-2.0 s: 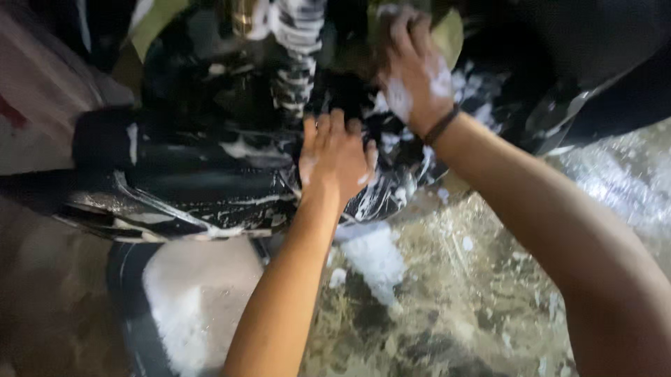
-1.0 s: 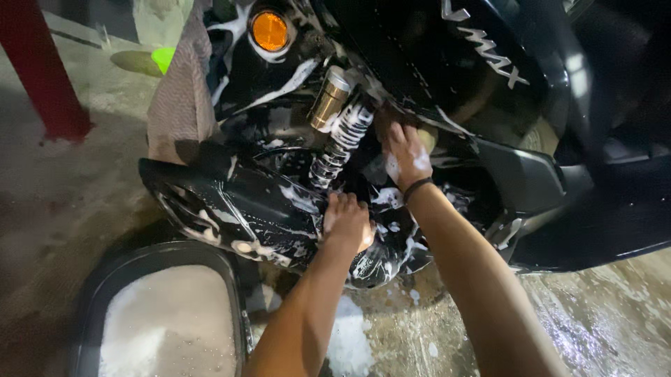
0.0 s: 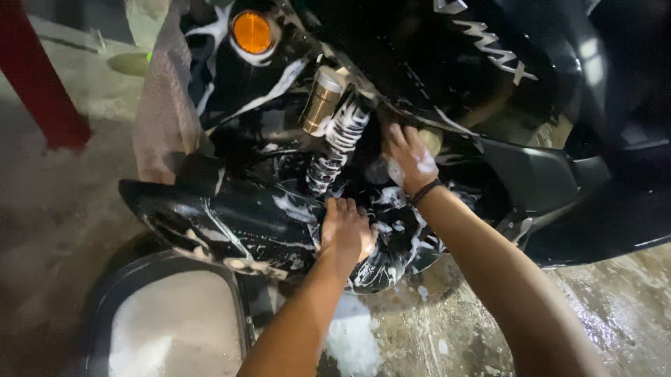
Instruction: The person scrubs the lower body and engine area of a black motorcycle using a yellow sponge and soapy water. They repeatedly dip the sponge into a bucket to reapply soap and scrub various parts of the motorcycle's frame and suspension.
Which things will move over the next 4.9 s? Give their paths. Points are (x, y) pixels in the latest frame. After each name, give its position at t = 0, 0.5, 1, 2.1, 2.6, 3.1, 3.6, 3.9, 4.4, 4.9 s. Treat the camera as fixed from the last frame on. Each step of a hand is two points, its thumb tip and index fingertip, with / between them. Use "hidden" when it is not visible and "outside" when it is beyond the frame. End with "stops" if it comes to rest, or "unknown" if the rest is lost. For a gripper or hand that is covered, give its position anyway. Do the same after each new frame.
yellow sponge: (419, 139) (410, 129) (449, 183) (408, 134) (407, 138) (416, 148) (411, 156) (407, 128) (400, 151) (404, 157)
right hand: (392, 161)/(390, 140) (384, 150)/(381, 128) (416, 188)/(417, 166) (396, 158)/(396, 149) (390, 156)/(393, 151) (399, 161)/(402, 151) (388, 164)/(390, 149) (389, 148)/(391, 133) (378, 165)/(381, 151) (381, 165)/(387, 151)

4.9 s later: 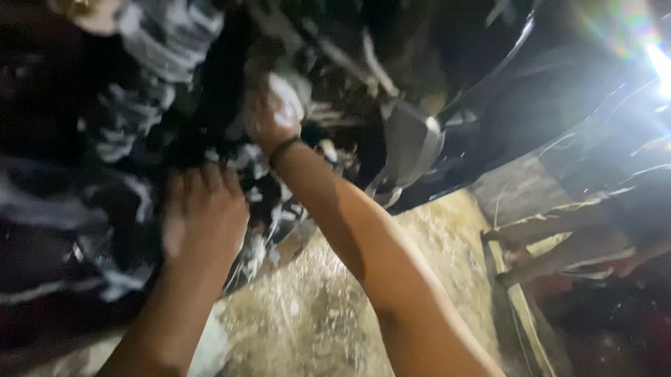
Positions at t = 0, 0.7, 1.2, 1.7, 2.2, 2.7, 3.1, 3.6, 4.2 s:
yellow sponge: (283, 92) (296, 112) (304, 112) (299, 110) (304, 117) (298, 121) (263, 86) (287, 65) (290, 91)
left hand: (236, 200)/(217, 175) (234, 199)/(220, 170) (240, 199)/(225, 169) (241, 200)/(224, 173) (244, 204)/(225, 163) (237, 197)/(223, 168) (233, 187)/(217, 157) (234, 192)/(220, 161) (235, 193)/(217, 164)
right hand: (252, 101)/(259, 82) (286, 97)/(268, 90) (297, 89)/(280, 91) (265, 114)/(273, 96) (259, 122)/(266, 104) (257, 110)/(266, 97) (247, 81)/(257, 66) (251, 78)/(263, 60) (251, 95)/(264, 76)

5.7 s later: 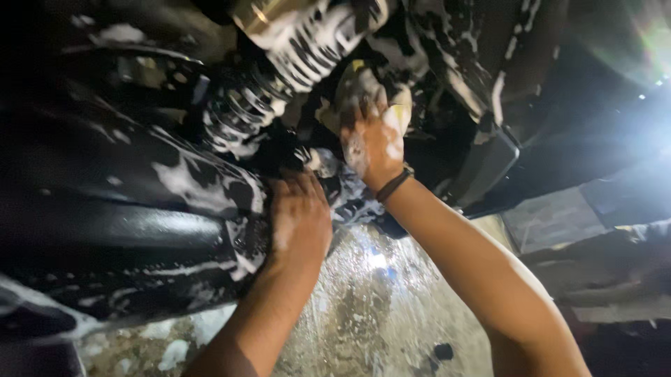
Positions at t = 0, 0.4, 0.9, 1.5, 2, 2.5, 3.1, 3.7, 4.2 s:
yellow sponge: (372, 103) (355, 110) (380, 73) (342, 147) (344, 152) (338, 144) (358, 139) (338, 165) (334, 165)
left hand: (316, 200)/(302, 165) (316, 205)/(312, 164) (307, 205)/(295, 168) (311, 196)/(298, 165) (312, 191)/(297, 165) (312, 192)/(301, 159) (307, 188)/(292, 155) (303, 182)/(291, 147) (306, 177)/(294, 146)
right hand: (330, 114)/(345, 99) (345, 91)/(341, 82) (359, 109)/(366, 93) (327, 148)/(328, 146) (328, 165)/(325, 156) (325, 164)/(333, 147) (333, 148)/(328, 136) (338, 191)/(320, 179) (322, 189)/(313, 169)

